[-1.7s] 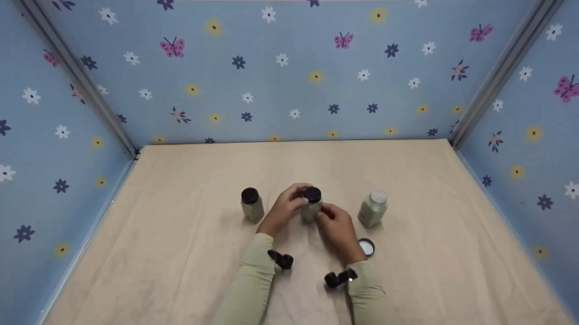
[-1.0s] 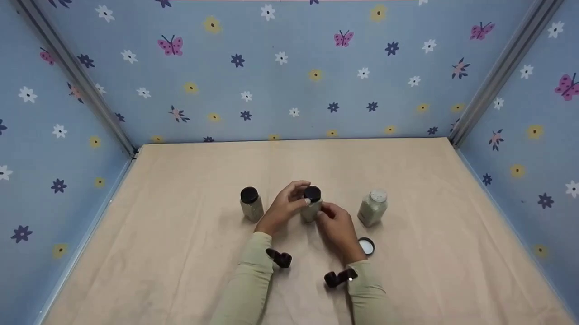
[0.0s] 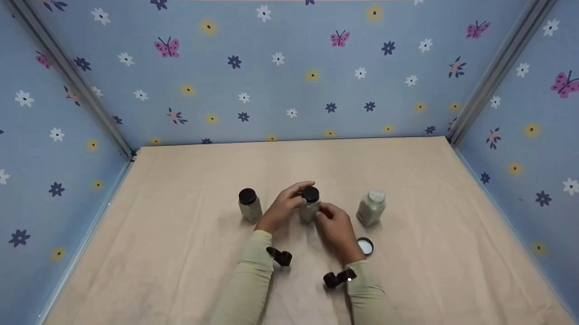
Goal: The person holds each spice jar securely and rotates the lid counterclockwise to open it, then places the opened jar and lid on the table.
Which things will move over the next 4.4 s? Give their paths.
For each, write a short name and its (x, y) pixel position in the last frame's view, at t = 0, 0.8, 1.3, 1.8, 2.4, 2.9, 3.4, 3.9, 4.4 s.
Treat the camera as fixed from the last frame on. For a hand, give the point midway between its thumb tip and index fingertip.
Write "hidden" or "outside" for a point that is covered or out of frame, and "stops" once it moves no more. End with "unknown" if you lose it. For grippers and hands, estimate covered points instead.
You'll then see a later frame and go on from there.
black jar lid with white liner: (310, 193) (310, 193) (310, 193) (311, 193) (307, 190) (304, 190) (300, 194) (297, 199) (295, 206)
left hand: (302, 187) (303, 189) (305, 188) (305, 188) (302, 186) (299, 185) (295, 189) (292, 194) (291, 201)

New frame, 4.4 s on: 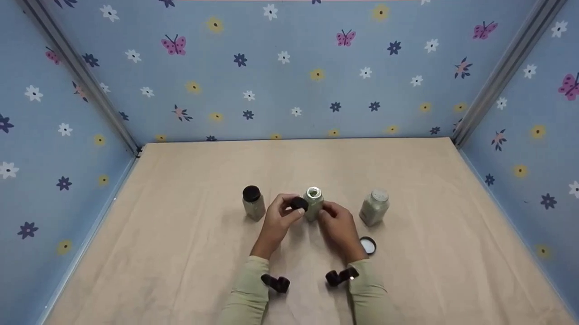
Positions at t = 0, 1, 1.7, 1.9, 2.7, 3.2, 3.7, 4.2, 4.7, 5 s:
black jar lid with white liner: (299, 204) (303, 225) (313, 236) (315, 238) (318, 240) stops
left hand: (294, 199) (302, 220) (313, 231) (313, 234) (315, 235) (317, 233) (314, 232) (308, 225) (296, 220) (289, 217)

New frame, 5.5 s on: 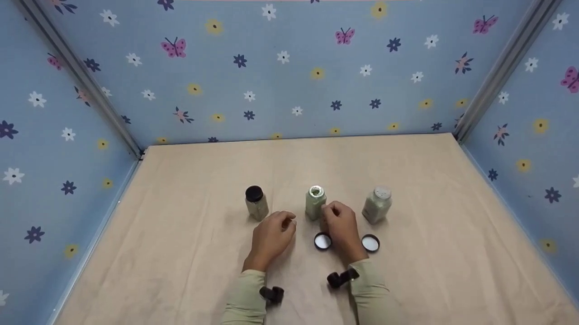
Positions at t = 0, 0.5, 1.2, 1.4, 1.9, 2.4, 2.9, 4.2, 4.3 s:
left hand: (288, 215) (285, 212) (272, 208) (268, 207) (261, 205) (256, 205) (252, 205) (246, 203) (246, 203)
right hand: (317, 207) (312, 209) (299, 215) (292, 217) (278, 215) (271, 214) (266, 209) (261, 202) (260, 202)

